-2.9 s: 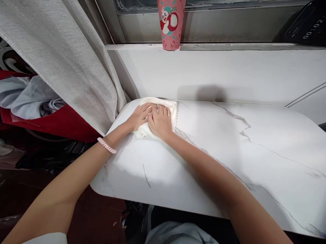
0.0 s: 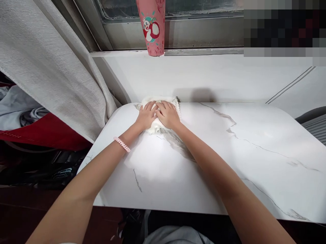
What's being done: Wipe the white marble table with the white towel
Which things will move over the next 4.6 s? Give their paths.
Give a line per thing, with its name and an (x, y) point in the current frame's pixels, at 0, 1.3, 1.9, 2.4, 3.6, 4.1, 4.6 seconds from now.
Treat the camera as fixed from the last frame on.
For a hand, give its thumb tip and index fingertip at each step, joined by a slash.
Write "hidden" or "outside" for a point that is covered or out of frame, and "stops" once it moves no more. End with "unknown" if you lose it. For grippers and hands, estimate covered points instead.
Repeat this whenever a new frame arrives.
white towel: (159, 115) (179, 118) (188, 129) (222, 182) (221, 114) (251, 162) (285, 169)
left hand: (158, 113)/(159, 105) (179, 116)/(179, 107) (188, 129)/(187, 118) (226, 186)/(220, 160) (222, 110)/(221, 103) (255, 162)/(249, 143) (294, 166)/(284, 147)
right hand: (157, 111)/(155, 104) (177, 115)/(176, 106) (189, 129)/(185, 118) (227, 192)/(217, 163) (221, 108)/(217, 102) (258, 165)/(248, 143) (296, 165)/(280, 144)

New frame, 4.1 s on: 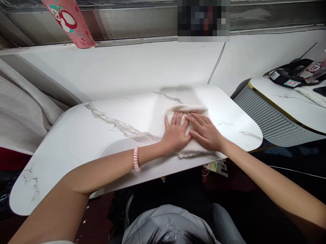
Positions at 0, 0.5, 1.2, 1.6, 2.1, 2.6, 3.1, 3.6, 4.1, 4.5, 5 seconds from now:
white towel: (189, 131) (212, 129) (193, 95) (196, 96) (224, 119) (237, 124) (216, 102) (206, 92) (207, 92) (208, 93) (216, 103)
left hand: (192, 131)/(189, 117) (216, 125)/(213, 115) (194, 89)/(193, 85) (198, 93)/(197, 88) (228, 117)/(226, 109) (245, 122)/(244, 113) (220, 100)/(220, 95) (209, 87)/(208, 84) (208, 86)/(208, 84) (210, 90)/(208, 86) (220, 101)/(218, 95)
right hand: (189, 131)/(184, 116) (213, 124)/(207, 112) (192, 86)/(189, 84) (197, 91)/(193, 87) (228, 115)/(222, 107) (244, 120)/(238, 110) (219, 98)/(214, 93) (207, 85)/(203, 82) (208, 84)/(203, 82) (210, 87)/(205, 84) (220, 99)/(215, 93)

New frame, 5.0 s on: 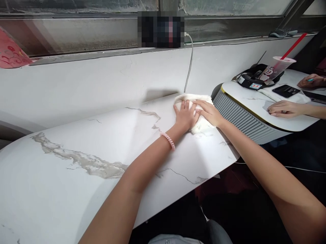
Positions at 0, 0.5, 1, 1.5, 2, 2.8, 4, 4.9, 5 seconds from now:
white towel: (195, 113) (206, 136) (186, 141) (168, 111) (166, 105) (171, 142) (140, 113) (135, 138) (133, 150)
left hand: (198, 111)/(195, 104) (210, 136)/(206, 123) (190, 138)/(187, 126) (169, 106)/(169, 101) (166, 100)/(167, 97) (174, 137)/(173, 124) (139, 109)/(141, 104) (133, 135)/(133, 124) (132, 149)/(133, 134)
right hand: (197, 109)/(192, 103) (208, 135)/(202, 122) (186, 137)/(182, 126) (167, 105)/(165, 101) (165, 99)/(162, 95) (172, 139)/(167, 125) (139, 108)/(136, 103) (131, 135)/(129, 124) (129, 150)/(127, 136)

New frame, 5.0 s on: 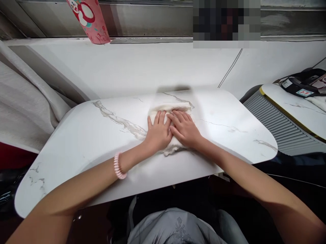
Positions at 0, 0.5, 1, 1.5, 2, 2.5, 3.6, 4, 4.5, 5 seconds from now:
white towel: (171, 128) (159, 160) (147, 117) (143, 102) (141, 105) (132, 140) (100, 118) (103, 106) (87, 121) (67, 173)
left hand: (171, 127)/(171, 115) (156, 158)/(160, 141) (146, 112)/(148, 104) (140, 98)/(145, 93) (138, 100)/(141, 95) (128, 137)/(131, 125) (99, 114)/(105, 109) (100, 102)/(106, 98) (80, 115)/(90, 110) (66, 174)/(72, 155)
right hand: (171, 126)/(168, 115) (155, 161)/(154, 141) (143, 109)/(142, 103) (138, 95)/(139, 90) (135, 100)/(135, 93) (121, 142)/(125, 125) (86, 130)/(97, 104) (90, 116)/(98, 94) (73, 136)/(80, 108) (52, 208)/(55, 154)

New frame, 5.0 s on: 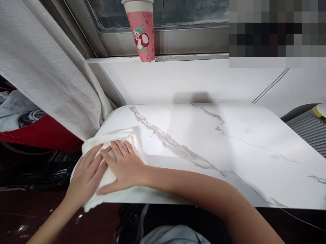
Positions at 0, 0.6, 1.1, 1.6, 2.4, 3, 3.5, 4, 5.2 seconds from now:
white towel: (107, 166) (129, 125) (143, 110) (138, 131) (169, 141) (177, 111) (188, 133) (210, 185) (210, 112)
left hand: (105, 166)/(113, 151) (128, 121)/(130, 115) (142, 107)/(145, 104) unknown
right hand: (95, 195)/(102, 148) (119, 138)/(126, 112) (132, 113)/(141, 100) (129, 144)/(133, 122) (161, 157)/(163, 130) (173, 116)/(175, 100) (184, 147)/(184, 124) (219, 192)/(207, 161) (212, 103)/(206, 102)

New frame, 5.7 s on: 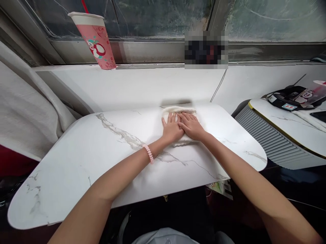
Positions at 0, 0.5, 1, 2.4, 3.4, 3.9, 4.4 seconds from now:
white towel: (181, 125) (211, 160) (198, 123) (212, 133) (221, 119) (210, 109) (210, 109)
left hand: (182, 125)/(180, 115) (219, 160)/(211, 141) (206, 122)/(201, 112) (220, 133)/(214, 121) (224, 119)/(221, 111) (212, 107)/(210, 101) (212, 107)/(210, 101)
right hand: (179, 123)/(177, 116) (210, 155)/(203, 141) (197, 114)/(193, 112) (214, 124)/(208, 120) (218, 111)/(214, 110) (206, 101)/(205, 102) (208, 102)/(205, 102)

